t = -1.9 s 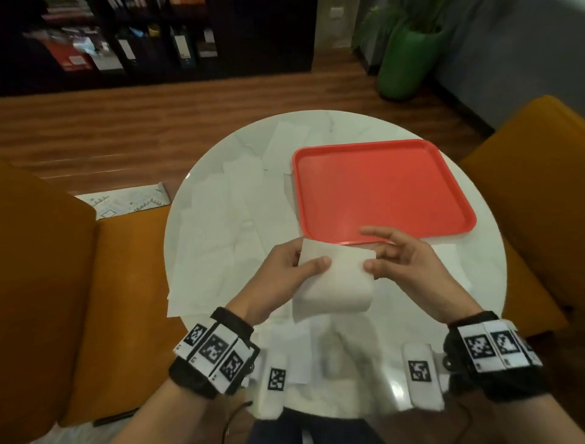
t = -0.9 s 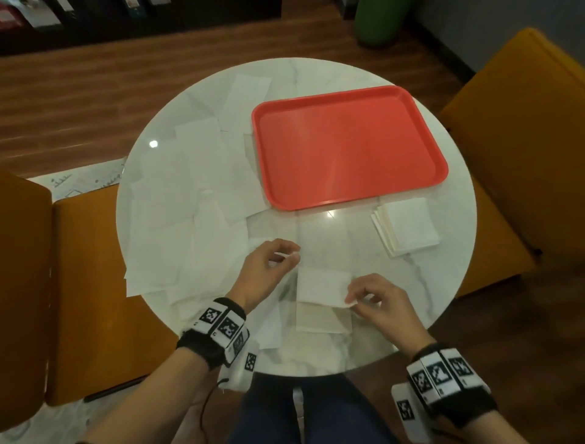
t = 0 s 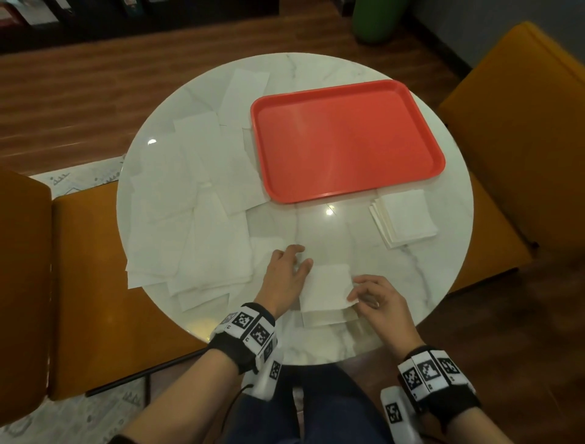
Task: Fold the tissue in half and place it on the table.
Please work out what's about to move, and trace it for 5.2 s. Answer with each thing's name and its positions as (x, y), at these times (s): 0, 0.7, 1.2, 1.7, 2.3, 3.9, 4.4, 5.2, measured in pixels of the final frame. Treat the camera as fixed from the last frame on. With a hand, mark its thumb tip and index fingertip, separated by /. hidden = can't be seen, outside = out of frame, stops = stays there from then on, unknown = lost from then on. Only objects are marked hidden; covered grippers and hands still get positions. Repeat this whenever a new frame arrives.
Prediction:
white paper tissue: (326, 291) (322, 285) (323, 277) (329, 267) (323, 274) (405, 215) (410, 217) (410, 217)
white paper tissue: (263, 261) (263, 261) (263, 261) (263, 261) (263, 261) (263, 261) (263, 261) (222, 295)
left hand: (310, 256)/(304, 245) (309, 264)/(308, 255) (317, 254)/(313, 256) (314, 239)/(316, 247) (318, 237)/(322, 239) unknown
right hand: (352, 307)/(349, 304) (351, 298)/(343, 294) (358, 282)/(358, 262) (343, 263)/(343, 249) (328, 251)/(329, 245) (422, 214)/(420, 219) (360, 217)/(362, 205) (316, 246)/(311, 236)

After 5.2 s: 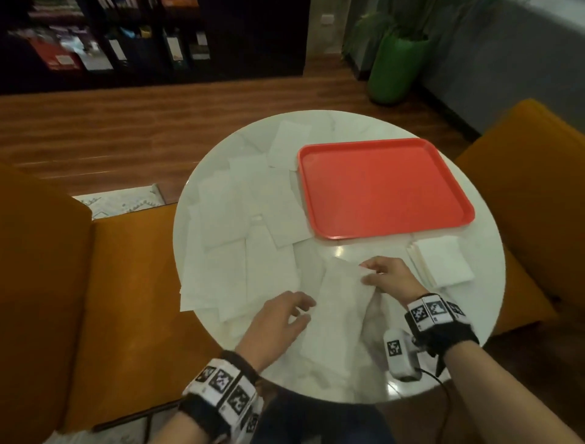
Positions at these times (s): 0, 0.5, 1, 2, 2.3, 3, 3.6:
white paper tissue: (336, 313) (366, 279) (370, 288) (364, 300) (362, 303) (358, 308) (406, 291)
left hand: (309, 312)/(317, 302) (344, 307)/(346, 289) (338, 319)/(341, 299) (354, 324)/(360, 302) (356, 323)/(354, 292) (349, 298)/(338, 277) (411, 277)/(402, 263)
right hand: (363, 282)/(359, 271) (364, 265)/(377, 249) (359, 268)/(365, 266) (367, 351)/(357, 318) (350, 312)/(354, 281) (370, 309)/(375, 283) (417, 287)/(413, 285)

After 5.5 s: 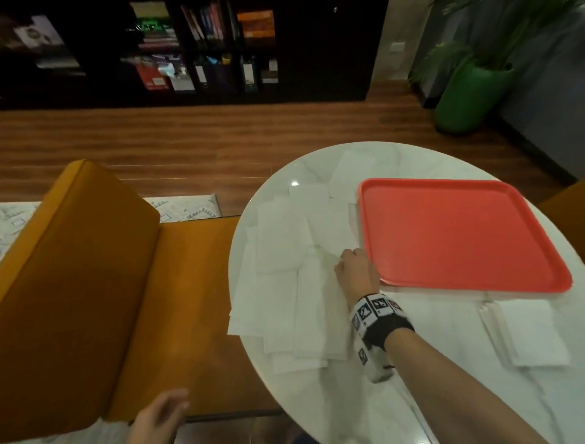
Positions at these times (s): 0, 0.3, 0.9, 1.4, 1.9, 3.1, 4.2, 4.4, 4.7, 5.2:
white paper tissue: hidden (343, 277) (410, 357) (418, 372) (423, 387) (414, 366) (412, 368) (412, 369) (413, 375) (405, 374)

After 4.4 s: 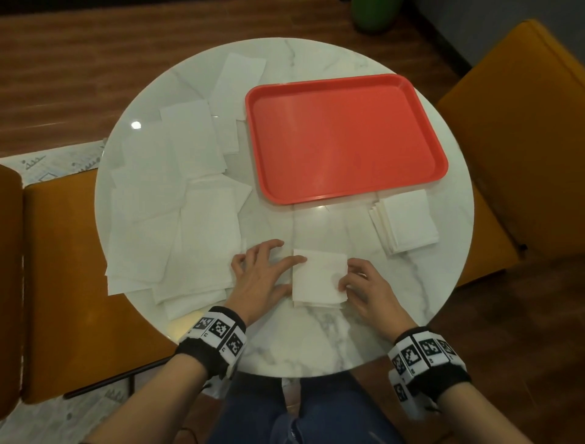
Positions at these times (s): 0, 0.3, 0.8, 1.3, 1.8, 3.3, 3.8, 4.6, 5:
white paper tissue: (319, 277) (319, 282) (313, 284) (312, 283) (351, 252) (413, 225) stops
white paper tissue: (210, 238) (210, 238) (210, 238) (210, 238) (210, 238) (210, 238) (217, 236) (226, 234) (229, 237)
left hand: (296, 288)/(303, 261) (290, 264)/(311, 250) (316, 287)/(315, 256) (302, 281)/(292, 264) (353, 248)/(348, 243) (225, 286)/(229, 280) unknown
right hand: (346, 290)/(338, 285) (339, 290)/(332, 273) (313, 281)/(313, 249) (336, 282)/(334, 250) (367, 254)/(375, 233) (370, 215)/(378, 187) unknown

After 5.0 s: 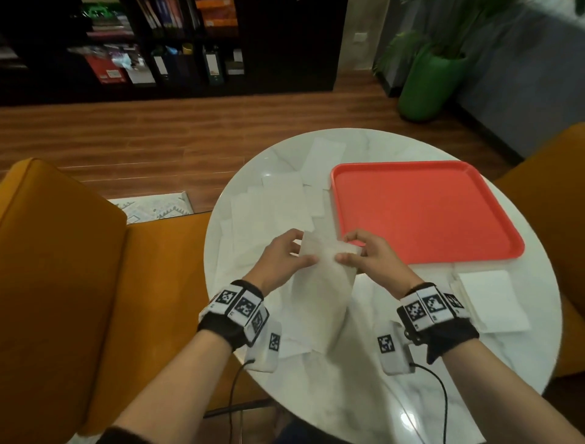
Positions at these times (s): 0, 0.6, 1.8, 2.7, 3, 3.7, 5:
white paper tissue: (322, 288) (302, 303) (395, 320) (400, 345) (394, 341) (390, 340) hidden
left hand: (318, 259)/(312, 242) (297, 268)/(283, 237) (360, 279)/(378, 270) (398, 334)/(404, 323) (388, 345)/(391, 332) (395, 329)/(386, 294) unknown
right hand: (335, 256)/(340, 247) (318, 254)/(315, 250) (422, 296)/(422, 289) (411, 372)/(413, 351) (418, 344)/(412, 321) (419, 346)/(417, 315) unknown

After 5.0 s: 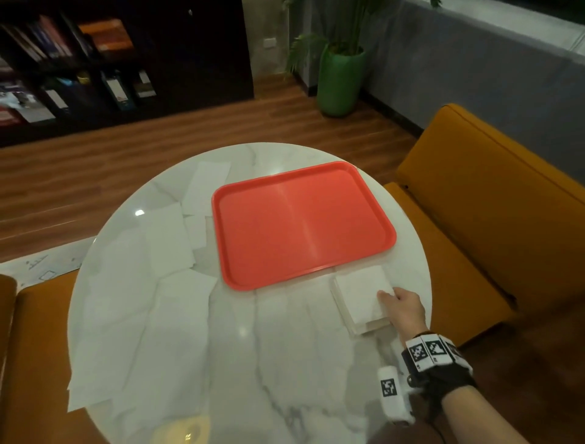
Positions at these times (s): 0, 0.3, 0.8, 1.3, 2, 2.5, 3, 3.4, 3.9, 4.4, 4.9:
white paper tissue: (178, 348) (178, 348) (178, 348) (173, 345) (164, 341) (229, 327) (268, 349) (273, 365) (275, 374) (264, 382) (276, 372)

